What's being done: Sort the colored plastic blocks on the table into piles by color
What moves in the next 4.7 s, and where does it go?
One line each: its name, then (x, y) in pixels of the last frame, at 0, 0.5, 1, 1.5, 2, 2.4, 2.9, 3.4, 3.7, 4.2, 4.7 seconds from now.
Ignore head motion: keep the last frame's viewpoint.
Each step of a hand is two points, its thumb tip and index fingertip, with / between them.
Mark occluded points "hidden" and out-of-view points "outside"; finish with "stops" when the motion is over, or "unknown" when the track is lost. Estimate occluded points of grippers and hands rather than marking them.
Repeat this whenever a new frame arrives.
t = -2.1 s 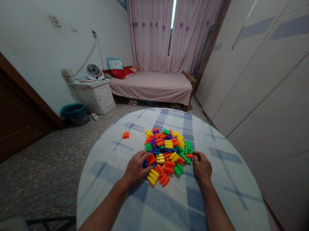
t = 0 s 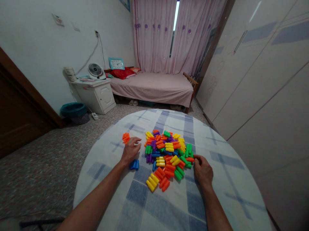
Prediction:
orange plastic block: (149, 142) (149, 142) (147, 145) (122, 136) stops
orange plastic block: hidden hidden (148, 141) (148, 141) (148, 141) (147, 142) (130, 131) (132, 136) (133, 136) stops
left hand: (139, 144)/(141, 140) (148, 143)/(150, 138) (144, 144)/(146, 142) (124, 137)/(126, 134) (122, 138)/(123, 134) (148, 144)/(150, 143) (133, 139)/(135, 133) (134, 142)/(136, 137) (136, 141)/(138, 139) (158, 140)/(161, 135) (156, 141)/(157, 136)

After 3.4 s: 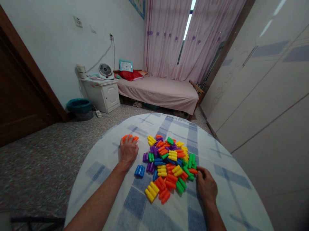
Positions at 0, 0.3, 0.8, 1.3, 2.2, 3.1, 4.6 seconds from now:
orange plastic block: (160, 144) (160, 144) (160, 144) (158, 144) (132, 133) (139, 135) hidden
small orange block: (158, 137) (158, 137) (158, 137) (158, 137) (158, 137) (158, 137) (137, 129)
left hand: (136, 145)/(139, 140) (139, 145)/(141, 143) (161, 147)/(164, 141) (159, 147)/(160, 142) (134, 135)/(134, 131) (141, 136)/(141, 134) (138, 130)/(139, 128)

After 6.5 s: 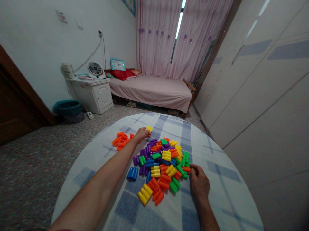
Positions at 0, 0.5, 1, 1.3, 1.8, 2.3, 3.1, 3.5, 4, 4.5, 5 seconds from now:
purple plastic block: hidden hidden hidden hidden hidden hidden hidden hidden (139, 160) (134, 163) (125, 166)
left hand: (151, 131)/(151, 129) (150, 150)/(150, 145) (147, 150)/(148, 148) (148, 150)/(149, 148) (148, 149)/(149, 149) (147, 149)/(149, 149) (146, 148)/(148, 149) (148, 149)/(150, 151) (139, 155)/(140, 152) (140, 163)/(143, 158) (129, 163)/(132, 159)

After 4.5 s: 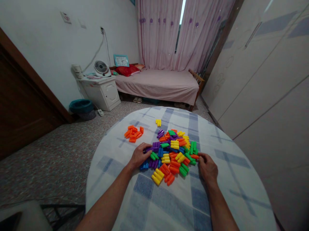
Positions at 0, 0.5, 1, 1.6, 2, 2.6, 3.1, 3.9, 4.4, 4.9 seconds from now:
purple plastic block: (146, 150) (140, 152) (137, 158) (135, 160) (138, 161) (130, 161) stops
purple plastic block: hidden (146, 155) (146, 155) (146, 155) (146, 155) (146, 155) (146, 155) (146, 155) (147, 155) (129, 153)
left hand: (151, 151)/(153, 147) (141, 151)/(144, 148) (135, 158)/(138, 154) (138, 157)/(137, 160) (138, 158)/(139, 158) (129, 147)/(130, 144) (142, 139)/(137, 125) (147, 161)/(149, 153) (149, 157)/(152, 153) (133, 153)/(133, 147)

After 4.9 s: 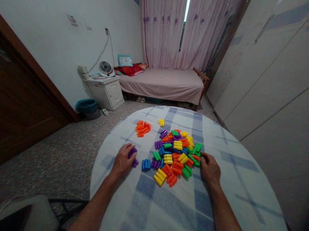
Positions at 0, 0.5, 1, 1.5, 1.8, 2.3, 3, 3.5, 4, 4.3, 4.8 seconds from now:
purple plastic block: (132, 152) (133, 150) (140, 146) (140, 147) (140, 147) (140, 147) hidden hidden hidden hidden hidden
purple three-tube block: (158, 145) (158, 145) (158, 145) (159, 144) (158, 142) (140, 143) (142, 146) (142, 145) hidden hidden hidden
purple three-tube block: (155, 164) (155, 164) (155, 164) (155, 164) (155, 164) (155, 164) (155, 164) (156, 161) (147, 141) (143, 139) (144, 141)
left hand: (135, 153)/(136, 147) (138, 150)/(137, 145) (144, 147)/(144, 142) (158, 147)/(161, 141) (158, 145)/(160, 139) (135, 141)/(137, 139) (143, 146)/(143, 139) (160, 164)/(156, 159) (149, 142)/(148, 136) (145, 140)/(147, 136) (148, 161)/(148, 142)

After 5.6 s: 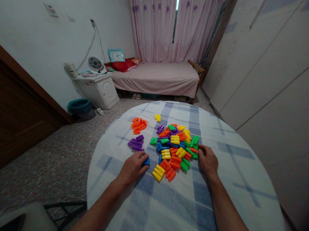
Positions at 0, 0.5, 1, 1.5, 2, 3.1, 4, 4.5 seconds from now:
blue three-tube block: (146, 162) (165, 141) (183, 136) stops
purple plastic block: (160, 129) (160, 129) (160, 129) (161, 129) (161, 128) (140, 139) stops
left hand: (147, 166)/(150, 158) (167, 144)/(168, 136) (184, 139)/(184, 130) (161, 132)/(161, 127) (163, 130)/(162, 125) (139, 133)/(134, 121) (146, 128)/(141, 115) (140, 129)/(141, 121)

